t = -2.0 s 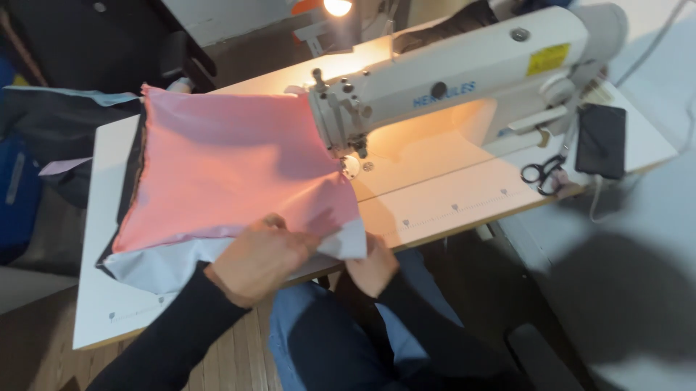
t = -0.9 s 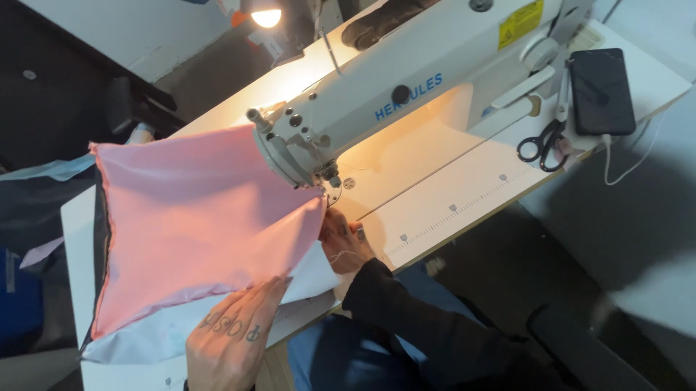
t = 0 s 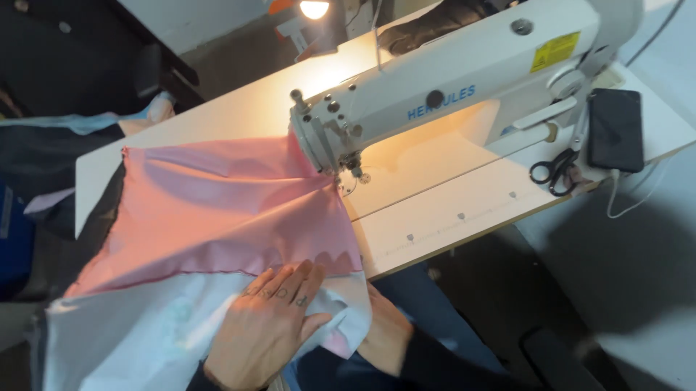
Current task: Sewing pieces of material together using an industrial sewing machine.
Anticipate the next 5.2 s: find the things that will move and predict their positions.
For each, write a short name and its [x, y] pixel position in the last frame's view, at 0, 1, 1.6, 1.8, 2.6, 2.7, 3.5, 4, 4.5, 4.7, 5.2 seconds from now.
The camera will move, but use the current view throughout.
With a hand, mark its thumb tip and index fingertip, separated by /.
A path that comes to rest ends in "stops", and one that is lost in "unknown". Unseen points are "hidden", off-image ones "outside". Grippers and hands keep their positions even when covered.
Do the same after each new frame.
pink, white and black fabric piece: [212, 252] [265, 240] [250, 240] [225, 260] [224, 253] stops
left hand: [322, 316]/[317, 269] [303, 128]/[302, 123] [297, 120]/[286, 97] [256, 147]/[252, 130] [329, 287]/[340, 261] [329, 286]/[339, 264] [330, 286]/[340, 253] [327, 290]/[337, 254] [322, 306]/[340, 258] [323, 298]/[338, 261] [337, 271]/[351, 236]
right hand: [339, 322]/[334, 295] [375, 304]/[376, 319] [355, 336]/[350, 322] [359, 298]/[359, 295] [363, 265]/[377, 267] [360, 260]/[376, 265] [355, 264]/[362, 254] [363, 270]/[371, 264] [366, 268]/[368, 263] [365, 270]/[365, 265] [361, 279]/[363, 269]

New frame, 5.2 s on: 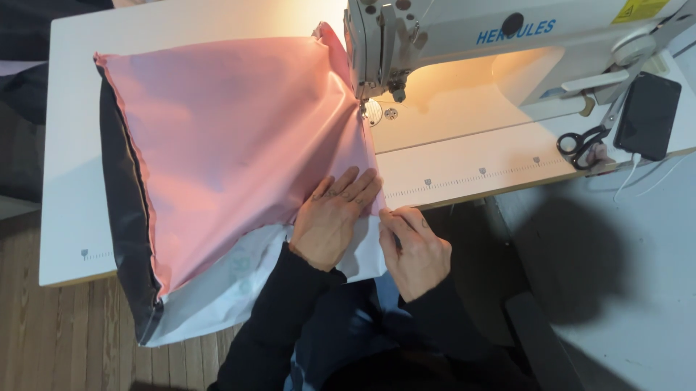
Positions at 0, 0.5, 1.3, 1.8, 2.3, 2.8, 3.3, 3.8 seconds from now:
pink, white and black fabric piece: [235, 174] [233, 167] [230, 166] [230, 165] [230, 156] [225, 151] [221, 126] [226, 107]
left hand: [357, 215]/[377, 181] [357, 216]/[374, 176] [343, 217]/[365, 180] [341, 215]/[365, 176] [341, 191]/[363, 156] [345, 163]/[360, 145] [343, 143]/[354, 124] [341, 128]/[353, 106]
right hand: [382, 227]/[385, 217] [370, 226]/[371, 206] [368, 224]/[369, 205] [368, 222]/[369, 203] [362, 198]/[363, 181] [358, 181]/[360, 167] [356, 160]/[358, 146] [356, 154]/[356, 132]

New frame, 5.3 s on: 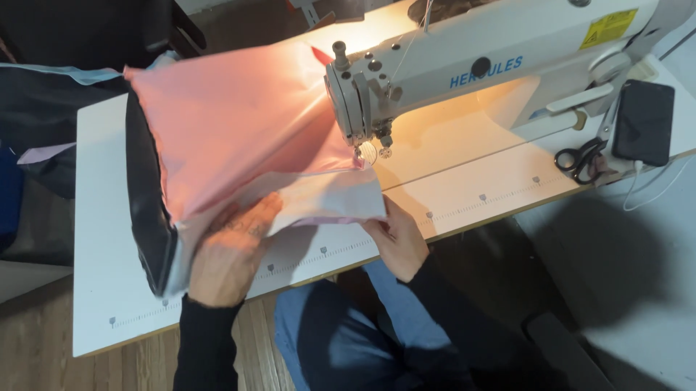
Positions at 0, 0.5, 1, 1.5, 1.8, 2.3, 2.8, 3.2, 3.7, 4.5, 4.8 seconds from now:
pink, white and black fabric piece: [248, 157] [234, 142] [242, 149] [253, 164] [262, 187] [253, 206] [224, 178] [213, 171] [301, 204] [249, 178] [242, 201]
left hand: [267, 235]/[276, 197] [234, 210]/[238, 200] [251, 211]/[259, 191] [268, 225]/[280, 196] [277, 232]/[292, 200] [349, 227]/[343, 200] [307, 131]/[295, 107] [304, 114]/[299, 92] [292, 111]/[296, 93] [341, 195]/[345, 177] [338, 206]/[337, 183]
right hand: [363, 216]/[361, 201] [333, 219]/[343, 196] [336, 197]/[332, 184] [346, 247]/[328, 232] [356, 299]/[346, 299] [394, 249]/[384, 270] [375, 256]/[380, 263] [362, 251]/[372, 262] [370, 260]/[372, 242] [364, 256]/[369, 245] [368, 257]/[380, 254]

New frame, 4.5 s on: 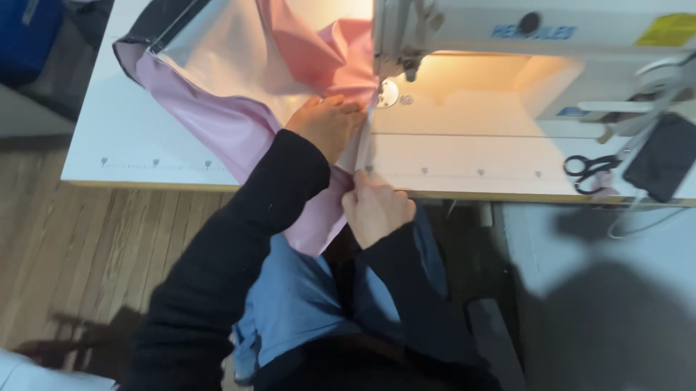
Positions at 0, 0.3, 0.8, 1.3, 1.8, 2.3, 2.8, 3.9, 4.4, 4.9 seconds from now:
pink, white and black fabric piece: [259, 87] [247, 109] [245, 113] [248, 117] [249, 115] [246, 110] [254, 117] [263, 131] [259, 135] [255, 128]
left hand: [346, 135]/[355, 120] [340, 145]/[346, 122] [349, 152]/[360, 117] [358, 153]/[361, 121] [356, 156]/[361, 120] [358, 147]/[362, 113] [360, 189]/[352, 157] [346, 159]/[355, 127] [346, 180]/[353, 149] [358, 157]/[373, 126]
right hand: [350, 198]/[358, 190] [354, 201]/[366, 202] [357, 201]/[371, 204] [369, 199]/[383, 201] [366, 198]/[382, 199] [366, 195]/[381, 196] [366, 198]/[382, 189] [371, 202]/[384, 183] [370, 187]/[380, 188] [369, 194]/[375, 185]

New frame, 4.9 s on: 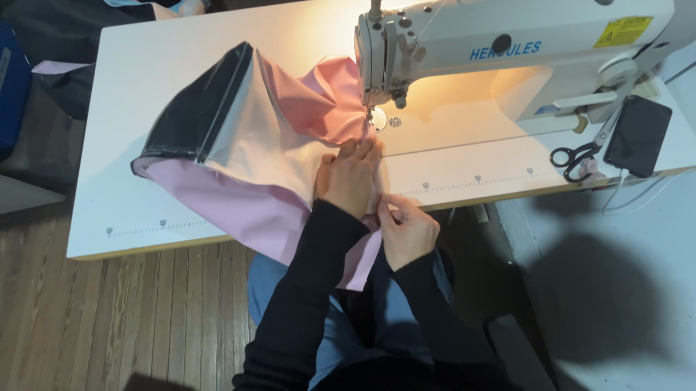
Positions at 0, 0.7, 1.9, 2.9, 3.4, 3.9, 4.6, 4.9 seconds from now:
pink, white and black fabric piece: [266, 157] [273, 163] [269, 168] [272, 158] [269, 157] [268, 154] [271, 147] [268, 143]
left hand: [365, 173]/[375, 143] [378, 161]/[372, 135] [367, 149]/[371, 139] [367, 148]/[374, 131] [365, 141]/[370, 133] [364, 136]/[369, 129] [365, 130]/[369, 123] [365, 132]/[369, 123]
right hand: [380, 205]/[384, 196] [390, 178]/[398, 176] [384, 226]/[378, 205] [376, 219]/[377, 197] [374, 217]/[374, 194] [375, 213]/[376, 190] [376, 205]/[377, 185] [376, 203]/[377, 184]

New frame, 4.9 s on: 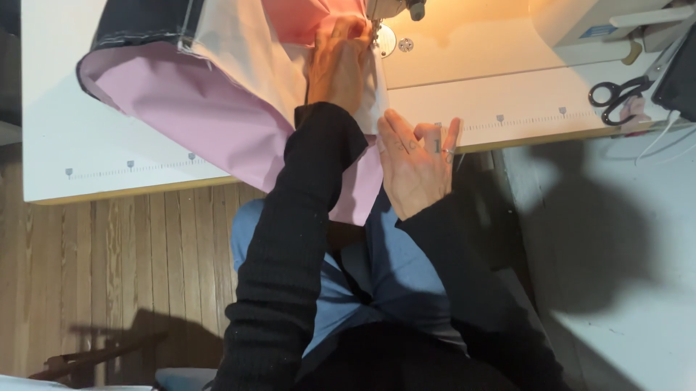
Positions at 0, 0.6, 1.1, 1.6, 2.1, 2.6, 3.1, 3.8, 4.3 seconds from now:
pink, white and black fabric piece: [241, 71] [240, 71] [241, 72] [238, 65] [237, 60] [236, 58] [233, 49] [229, 42] [223, 22]
left hand: [366, 57]/[371, 43] [364, 50]/[371, 44] [361, 45]/[366, 46] [360, 45]/[366, 39] [364, 43]/[366, 36] [368, 56]/[366, 33] [370, 50]/[365, 38] [367, 45]/[363, 30] [358, 17]/outside
right hand: [379, 149]/[382, 125] [380, 151]/[380, 126] [374, 149]/[376, 123] [375, 148]/[376, 120] [374, 148]/[375, 118] [375, 147]/[376, 115] [376, 143]/[378, 110] [371, 138]/[374, 103] [370, 114]/[372, 81]

